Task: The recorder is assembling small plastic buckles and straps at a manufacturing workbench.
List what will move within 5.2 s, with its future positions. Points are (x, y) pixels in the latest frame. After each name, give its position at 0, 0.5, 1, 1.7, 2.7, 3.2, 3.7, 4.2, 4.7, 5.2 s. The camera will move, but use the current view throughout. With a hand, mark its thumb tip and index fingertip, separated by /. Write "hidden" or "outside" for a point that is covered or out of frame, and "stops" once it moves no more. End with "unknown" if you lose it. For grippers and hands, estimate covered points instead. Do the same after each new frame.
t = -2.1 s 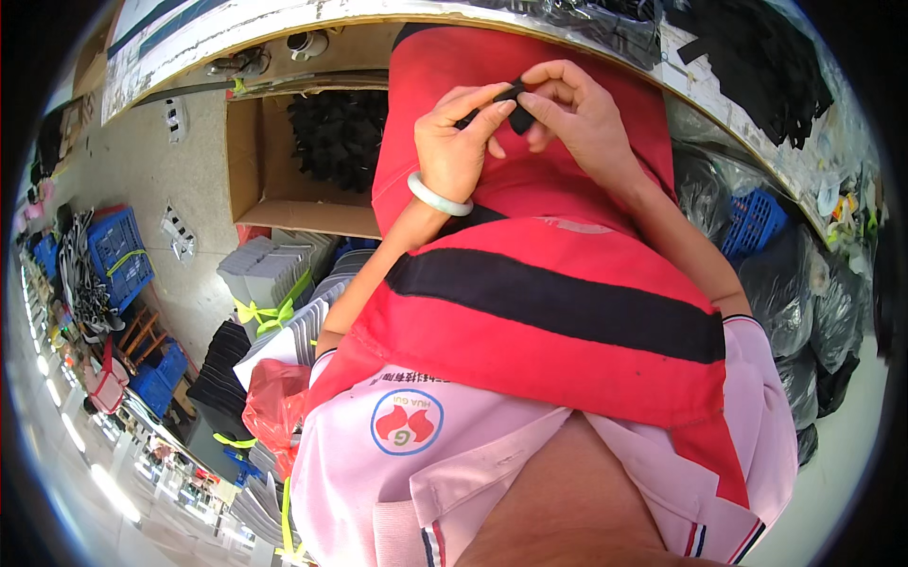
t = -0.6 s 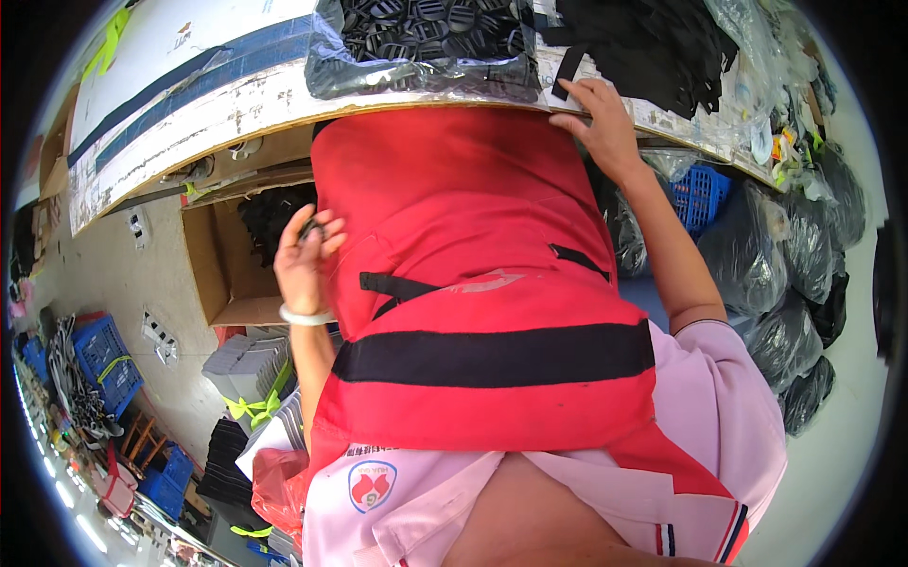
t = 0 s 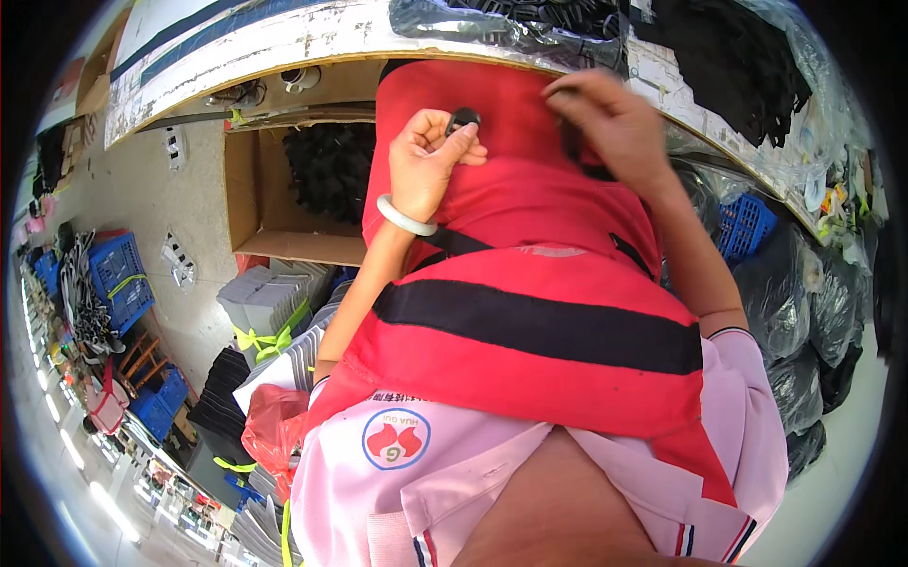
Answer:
black plastic buckle: (463, 122) (461, 123) (476, 125) (478, 131) (483, 150) (486, 164) hidden hidden hidden hidden
black webbing strap: (572, 142) (508, 169) (515, 151) (480, 154) (478, 149) (481, 149) hidden hidden hidden hidden
left hand: (468, 130)/(468, 130) (471, 136)/(475, 129) (477, 141)/(483, 129) (460, 131)/(473, 127) (477, 158)/(478, 145) (470, 172)/(476, 160) (320, 223)/(308, 194) outside outside outside
right hand: (566, 100)/(558, 89) (495, 130)/(496, 141) (492, 118)/(489, 128) (492, 137)/(490, 129) (498, 138)/(493, 145) (501, 127)/(500, 125) (466, 179)/(463, 161) (504, 186)/(500, 175) (512, 177)/(507, 173) (507, 171)/(502, 169)

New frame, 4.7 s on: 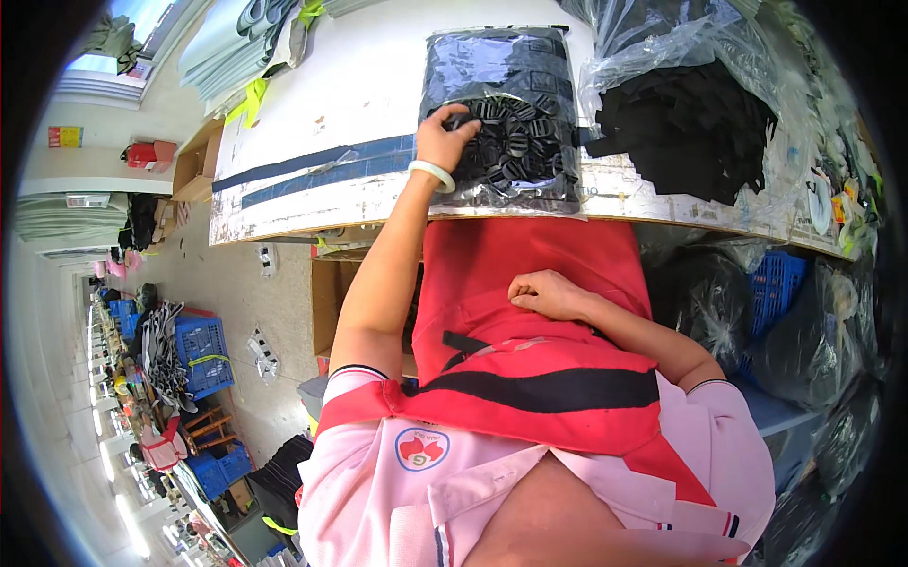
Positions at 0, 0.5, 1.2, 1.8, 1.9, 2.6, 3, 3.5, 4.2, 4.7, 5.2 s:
handful of black plastic buckles: (457, 123) (449, 148) (495, 286) (482, 290) (482, 289) (486, 303) (483, 299) (481, 304) (493, 303) (482, 261) (480, 263)
black plastic buckle: hidden hidden hidden (506, 260) (506, 257) (507, 273) (513, 268) (510, 274) (522, 278) (508, 243) (502, 238)
left hand: (476, 126)/(464, 114) (446, 114)/(457, 118) (522, 288)/(536, 278) (509, 265)/(514, 254) (506, 265)/(512, 256) (504, 273)/(508, 284) (511, 272)/(511, 279) (509, 279)/(510, 283) (520, 282)/(520, 289) (510, 257)/(511, 255) (503, 257)/(498, 247)
right hand: (516, 301)/(515, 299) (510, 297)/(509, 296) (518, 257)/(516, 261) (545, 248)/(545, 256) (554, 242)/(554, 249) (633, 176)/(643, 157) (613, 136)/(609, 122) (605, 182)/(604, 170) (607, 159)/(608, 148) (522, 248)/(523, 255) (513, 238)/(509, 239)

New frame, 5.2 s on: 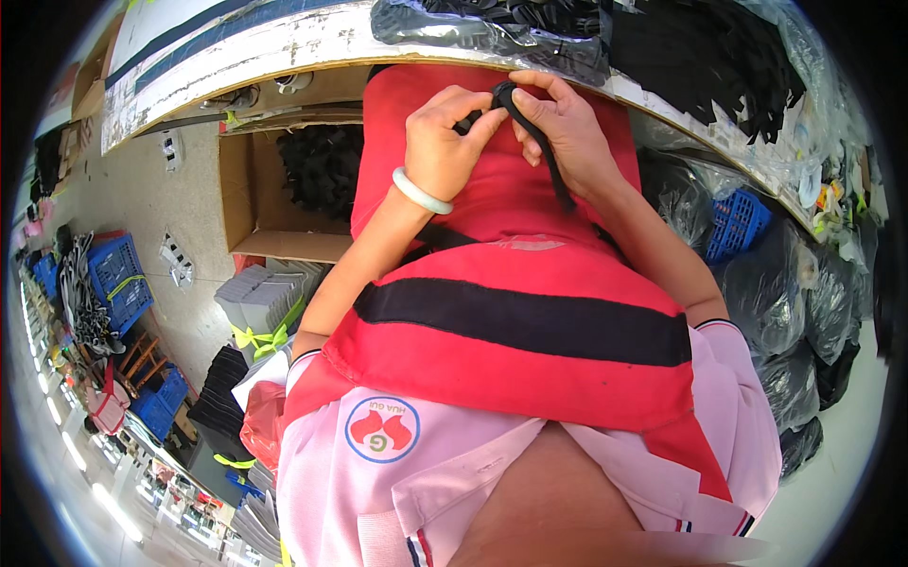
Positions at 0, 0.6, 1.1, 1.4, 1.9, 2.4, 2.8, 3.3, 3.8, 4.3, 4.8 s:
handful of black plastic buckles: (465, 123) (461, 159) (458, 159) (448, 155) (416, 180) (382, 207) (365, 192) (405, 175) (412, 166) (452, 157) (447, 139)
black plastic buckle: (502, 95) (487, 116) (481, 106) (485, 113) (490, 152) (434, 140) hidden hidden hidden hidden hidden
black webbing strap: (545, 146) (526, 148) (503, 133) (489, 140) (479, 155) (434, 121) hidden hidden hidden hidden hidden
black plastic buckle: hidden hidden hidden hidden hidden hidden hidden (435, 134) (415, 133) (477, 118) (485, 108)
black webbing strap: hidden hidden hidden hidden hidden hidden hidden hidden (641, 71) (640, 129) (541, 159)
left hand: (499, 119)/(495, 105) (471, 114)/(486, 115) (476, 111)/(480, 105) (479, 126)/(481, 114) (475, 161)/(481, 151) (406, 181)/(415, 173) (361, 148)/(370, 124) (396, 130)/(432, 141) (407, 131)/(431, 131) (461, 118)/(480, 123) (481, 125)/(483, 110)
right hand: (523, 96)/(509, 98) (498, 121)/(490, 110) (508, 114)/(508, 117) (497, 117)/(498, 128) (490, 136)/(491, 136) (440, 109)/(439, 99) (400, 154)/(396, 157) (454, 143)/(448, 139) (624, 67)/(618, 54) (630, 52)/(618, 29) (509, 113)/(503, 130)

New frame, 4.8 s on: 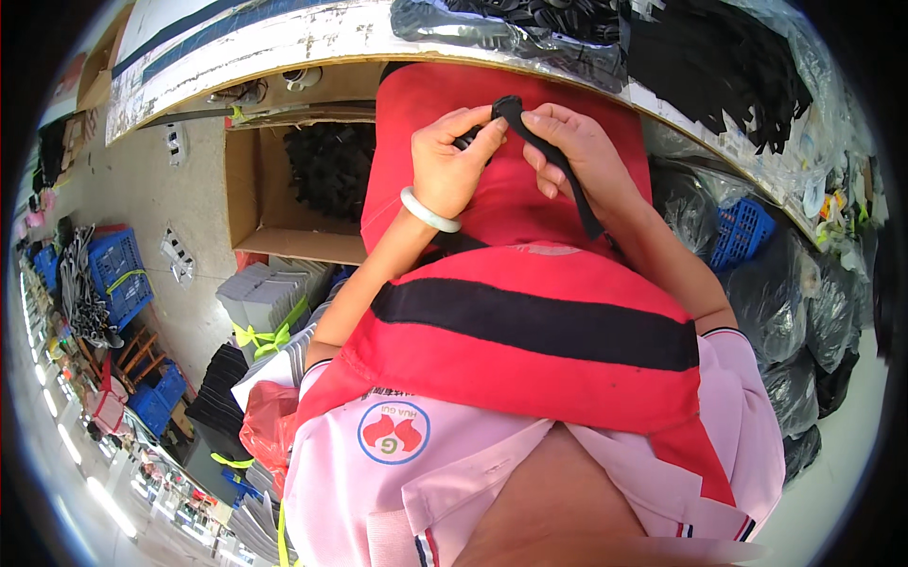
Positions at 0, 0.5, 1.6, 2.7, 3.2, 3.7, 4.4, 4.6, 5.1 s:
handful of black plastic buckles: (467, 139) (476, 148) (465, 151) hidden (405, 189) (447, 193) (469, 180) (468, 174) (465, 120)
black plastic buckle: (506, 109) (502, 108) (505, 116) (458, 164) hidden hidden hidden hidden hidden
black webbing strap: (562, 163) (540, 148) (507, 139) (463, 156) hidden hidden hidden hidden hidden
black plastic buckle: hidden hidden hidden hidden hidden (480, 136) (493, 152) (493, 138) (509, 96)
black webbing strap: hidden hidden hidden hidden hidden hidden (665, 21) (676, 3) (567, 153)
left hand: (502, 126)/(504, 111) (497, 131)/(496, 115) (493, 131)/(494, 117) (441, 175)/(444, 161) (430, 191)/(407, 130) (466, 156)/(471, 135) (484, 145)/(495, 146) (485, 138)/(492, 148) (508, 114)/(509, 110)
right hand: (532, 115)/(525, 132) (525, 105)/(516, 112) (525, 117)/(519, 120) (479, 135)/(479, 129) (445, 177)/(440, 179) (502, 137)/(491, 134) (668, 24)/(673, 14) (679, 13)/(686, 12) (536, 105)/(534, 112)

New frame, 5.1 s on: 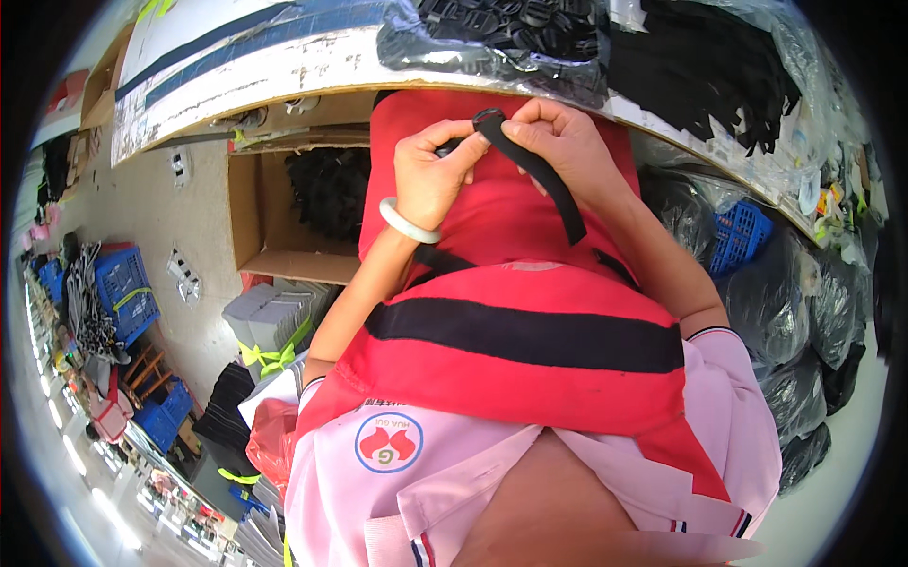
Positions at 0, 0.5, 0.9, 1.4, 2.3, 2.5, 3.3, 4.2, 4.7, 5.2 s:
handful of black plastic buckles: (447, 147) (455, 166) (461, 180) (439, 164) hidden hidden (432, 207) (453, 194) (457, 186) (441, 158)
black plastic buckle: (488, 120) (484, 127) (490, 140) (483, 138) (491, 178) (489, 182) hidden hidden hidden hidden
black webbing strap: (546, 173) (525, 166) (496, 152) (497, 171) (484, 191) (485, 192) hidden hidden hidden hidden
black plastic buckle: hidden hidden hidden hidden hidden hidden (438, 196) (468, 167) (477, 154) (478, 135)
black webbing strap: hidden hidden hidden hidden hidden hidden hidden hidden (705, 56) (537, 191)
left hand: (488, 138)/(489, 134) (482, 147)/(482, 132) (475, 139)/(484, 143) (475, 147)/(475, 137) (478, 183)/(486, 172) (473, 188)/(481, 176) (459, 211)/(446, 139) (463, 172)/(470, 158) (473, 160)/(479, 147) (479, 148)/(481, 133)
right hand: (513, 128)/(512, 136) (508, 122)/(498, 127) (506, 135)/(498, 127) (502, 151)/(504, 158) (500, 163)/(498, 172) (496, 157)/(494, 157) (447, 198)/(452, 201) (634, 67)/(639, 55) (684, 38)/(692, 34) (501, 144)/(500, 155)

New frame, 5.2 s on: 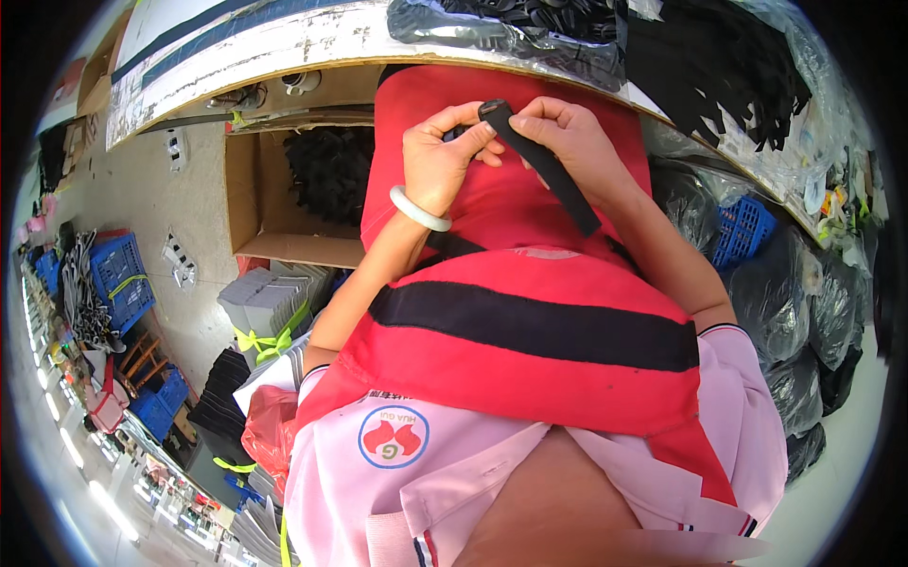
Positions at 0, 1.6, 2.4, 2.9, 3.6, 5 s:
black plastic buckle: (494, 112) (494, 115) (492, 156) hidden hidden hidden
black webbing strap: (553, 172) (501, 130) (490, 142) hidden hidden hidden
black plastic buckle: hidden hidden hidden hidden (486, 164) (538, 113)
left hand: (494, 125)/(497, 110) (483, 130)/(489, 117) (473, 164)/(481, 155) (389, 148)/(398, 124) (468, 157)/(481, 140) (531, 114)/(534, 120)
right hand: (518, 121)/(517, 132) (510, 115)/(507, 120) (498, 125)/(500, 112) (448, 172)/(443, 169) (499, 150)/(497, 167) (691, 45)/(690, 41)

